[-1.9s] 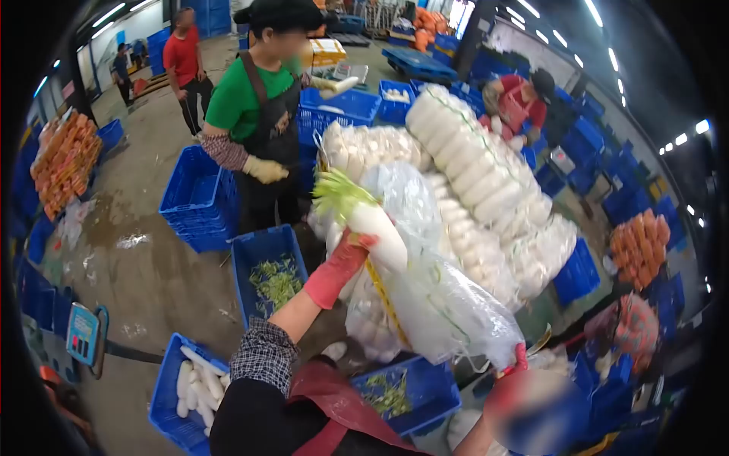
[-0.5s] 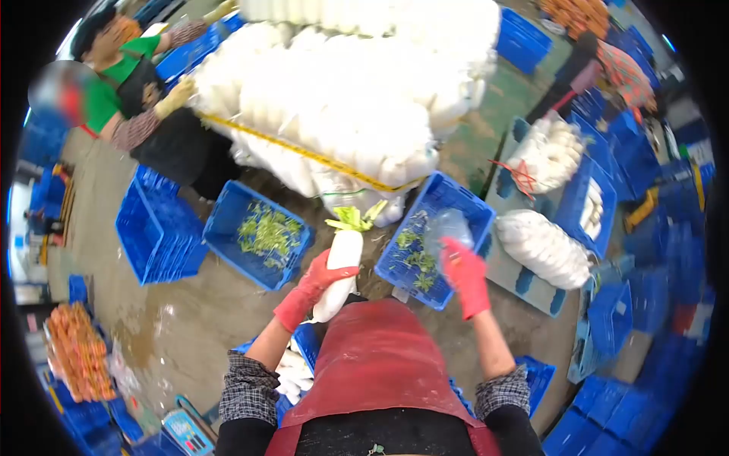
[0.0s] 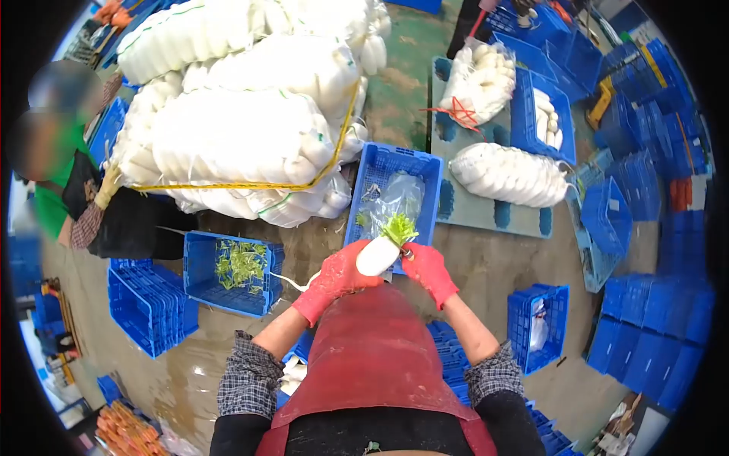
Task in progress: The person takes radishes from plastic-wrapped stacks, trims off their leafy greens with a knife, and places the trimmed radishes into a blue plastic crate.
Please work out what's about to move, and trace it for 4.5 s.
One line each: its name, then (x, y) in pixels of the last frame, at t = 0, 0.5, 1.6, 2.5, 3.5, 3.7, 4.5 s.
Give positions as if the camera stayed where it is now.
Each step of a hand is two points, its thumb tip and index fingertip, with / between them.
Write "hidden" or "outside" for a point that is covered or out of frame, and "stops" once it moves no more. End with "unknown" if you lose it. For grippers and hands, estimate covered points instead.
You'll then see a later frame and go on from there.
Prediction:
white radish with leafy top and long root: (376, 256) (372, 234) (342, 256) (301, 380) hidden hidden hidden
curved knife with wooden handle: (404, 251) (421, 274) hidden hidden hidden hidden hidden
left hand: (378, 281)/(374, 246) (381, 257)/(370, 220) (317, 256)/(333, 243) (308, 378)/(303, 386) (363, 320)/(363, 302) (363, 337)/(371, 321) (297, 316)/(302, 308)
right hand: (404, 256)/(402, 252) (422, 278)/(423, 282) (382, 247)/(384, 243) (326, 284)/(337, 279) (385, 165)/(384, 169) (390, 172)/(392, 176) (415, 221)/(412, 218)

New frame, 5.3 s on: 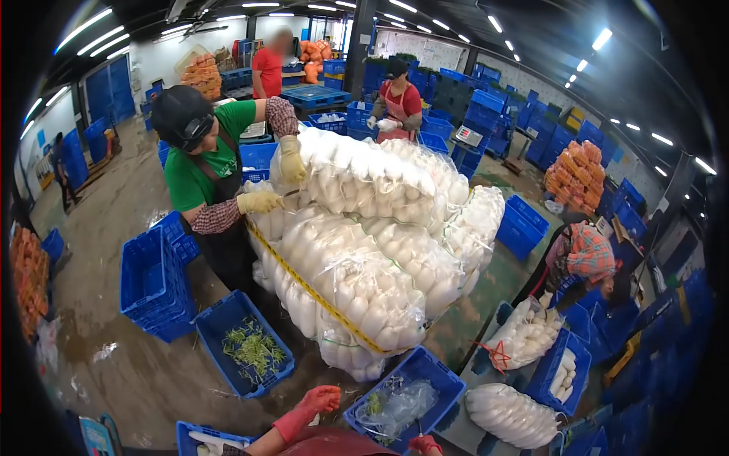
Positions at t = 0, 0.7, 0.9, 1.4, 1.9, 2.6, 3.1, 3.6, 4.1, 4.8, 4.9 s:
curved knife with wooden handle: hidden hidden hidden (416, 293) (428, 272) (408, 239) (381, 236) (380, 248) (386, 258) stops
left hand: (338, 396)/(339, 391) (370, 388)/(369, 382) (352, 367)/(353, 363) (331, 272)/(327, 261) (341, 279)/(341, 274) (343, 271)/(340, 269) (326, 267)/(325, 265) (303, 221)/(288, 201) (274, 164)/(252, 166) (328, 269)/(327, 271) (329, 270)/(328, 272)
right hand: (408, 441)/(411, 444) (438, 427)/(436, 431) (443, 398)/(442, 400) (412, 302)/(417, 302) (426, 280)/(423, 283) (407, 246)/(405, 246) (380, 246)/(378, 244) (378, 256)/(375, 254) (385, 267)/(382, 266) (389, 258)/(375, 264) (389, 260)/(375, 265)

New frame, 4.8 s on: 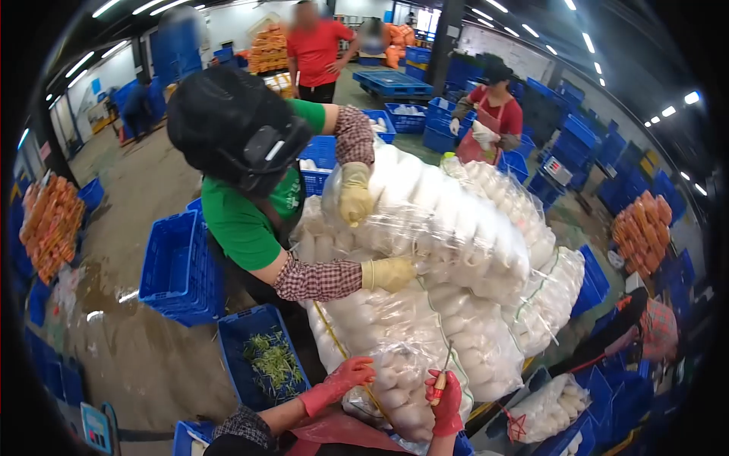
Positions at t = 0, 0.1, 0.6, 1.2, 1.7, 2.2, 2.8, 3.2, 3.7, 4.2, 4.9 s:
curved knife with wooden handle: (444, 368) (444, 370) (452, 363) (470, 331) (445, 309) (394, 279) (404, 296) (397, 283) (394, 287) (392, 286) (424, 323)
left hand: (372, 370)/(371, 362) (373, 371)/(372, 363) (378, 380)/(379, 371) (390, 373)/(390, 361) (397, 368)/(392, 347) (369, 372)/(363, 359) (378, 295)/(383, 279) (379, 286)/(383, 281) (375, 284)/(379, 280) (375, 290)/(381, 290) (373, 287)/(377, 286)
right hand: (452, 373)/(432, 372) (451, 375)/(432, 373) (452, 371)/(440, 367) (473, 340)/(460, 337) (445, 318)/(445, 318) (396, 289)/(397, 281) (409, 313)/(410, 302) (400, 294)/(400, 282) (400, 303)/(399, 294) (399, 297)/(398, 283) (433, 340)/(433, 321)

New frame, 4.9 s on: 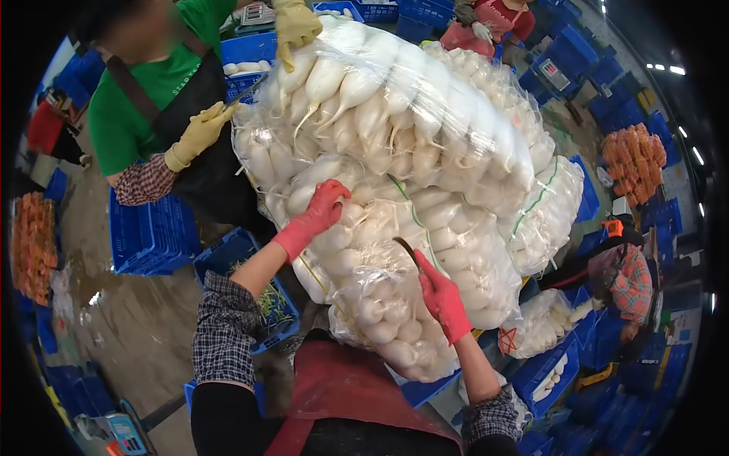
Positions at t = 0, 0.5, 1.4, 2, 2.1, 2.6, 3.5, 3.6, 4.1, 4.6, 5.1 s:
curved knife with wooden handle: (410, 253) (383, 266) (398, 289) (433, 324) (424, 309) (412, 301) (435, 317) (429, 310) (426, 321) (433, 332) (423, 330)
clear plastic sack of radishes with green seam: (370, 268) (367, 266) (373, 262) (373, 268) (374, 269) (378, 267) (384, 267) (385, 271) stops
left hand: (341, 204)/(347, 203) (357, 257)/(352, 256) (388, 303)/(386, 286) (375, 318)/(370, 305) (386, 317)/(379, 303) (402, 323)/(391, 313) (417, 326)/(413, 315) (421, 332)/(419, 319) (417, 331)/(414, 314) (417, 325)/(413, 318) (407, 341)/(405, 344)
right hand: (422, 276)/(421, 251) (396, 287)/(389, 264) (416, 315)/(407, 290) (448, 352)/(440, 326) (442, 340)/(435, 314) (436, 334)/(423, 310) (449, 346)/(446, 322) (440, 338)/(436, 315) (439, 347)/(432, 323) (446, 357)/(441, 332) (439, 357)/(432, 333)

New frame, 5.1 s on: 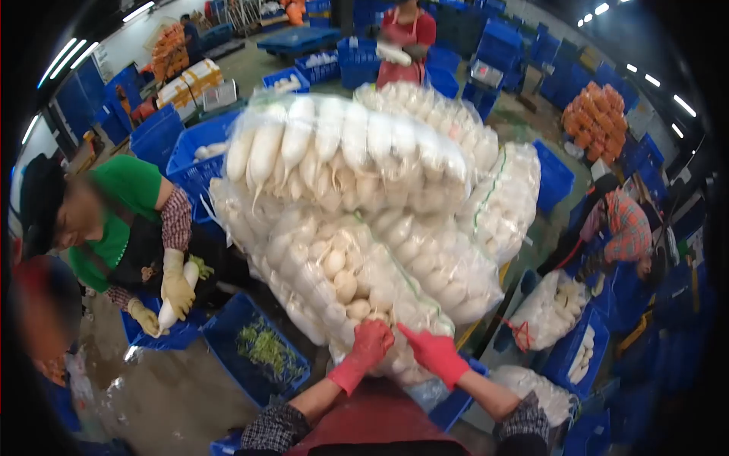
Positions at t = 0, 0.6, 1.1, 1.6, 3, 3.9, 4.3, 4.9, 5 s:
curved knife with wooden handle: (395, 325) (450, 347) (428, 356) (385, 322) (384, 388) (365, 403) (365, 403) (396, 390) (380, 366)
clear plastic sack of radishes with green seam: (355, 291) (363, 291) (359, 292) (361, 294) (364, 301) stops
left hand: (387, 341)/(386, 344) (399, 347)/(393, 329) (401, 352)/(393, 341) (395, 361)/(391, 352) (371, 382)/(368, 377) (337, 391)/(336, 388) (333, 391)/(332, 387) (311, 382)/(314, 365) (275, 407)/(277, 384)
right hand: (420, 347)/(404, 325) (462, 357)/(455, 355) (435, 359)/(421, 361) (398, 331)/(381, 332) (374, 393)/(382, 394) (360, 400)/(368, 402) (363, 396)/(370, 398) (379, 399)/(388, 401) (368, 376)/(380, 373)

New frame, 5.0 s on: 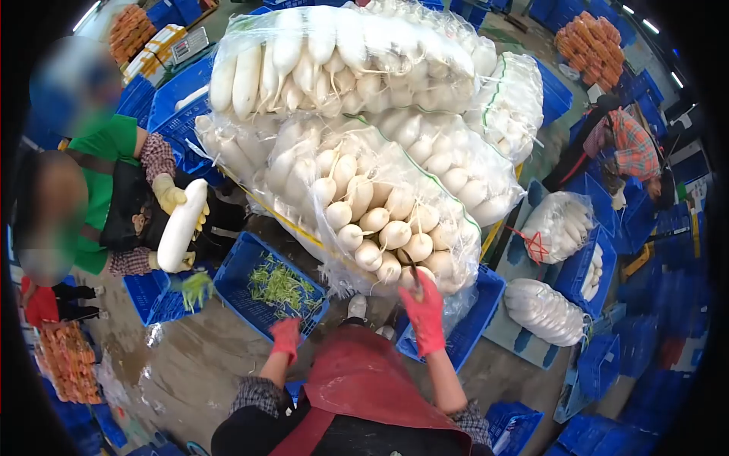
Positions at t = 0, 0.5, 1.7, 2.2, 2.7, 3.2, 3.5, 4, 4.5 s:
curved knife with wooden handle: (413, 274) (417, 248) (490, 388) (481, 366) (463, 366) (394, 360) (336, 370) (387, 365) (458, 341)
white radish with leafy top: (368, 255) (368, 255) (439, 335) (419, 339) (418, 348) (367, 354) (347, 382) (292, 433) hidden
left hand: (302, 345)/(300, 320) (379, 294)/(360, 254) (478, 349)/(467, 334) (427, 337)/(432, 332) (423, 346)/(429, 339) (320, 371)/(343, 351) (306, 414)/(318, 396) (297, 441)/(298, 452) (312, 362)/(301, 356)
right hand: (402, 287)/(414, 283) (397, 265)/(403, 268) (491, 388)/(491, 384) (476, 370)/(478, 365) (454, 379)/(454, 374) (389, 374)/(387, 361) (337, 383)/(340, 378) (390, 372)/(398, 366) (448, 356)/(461, 342)

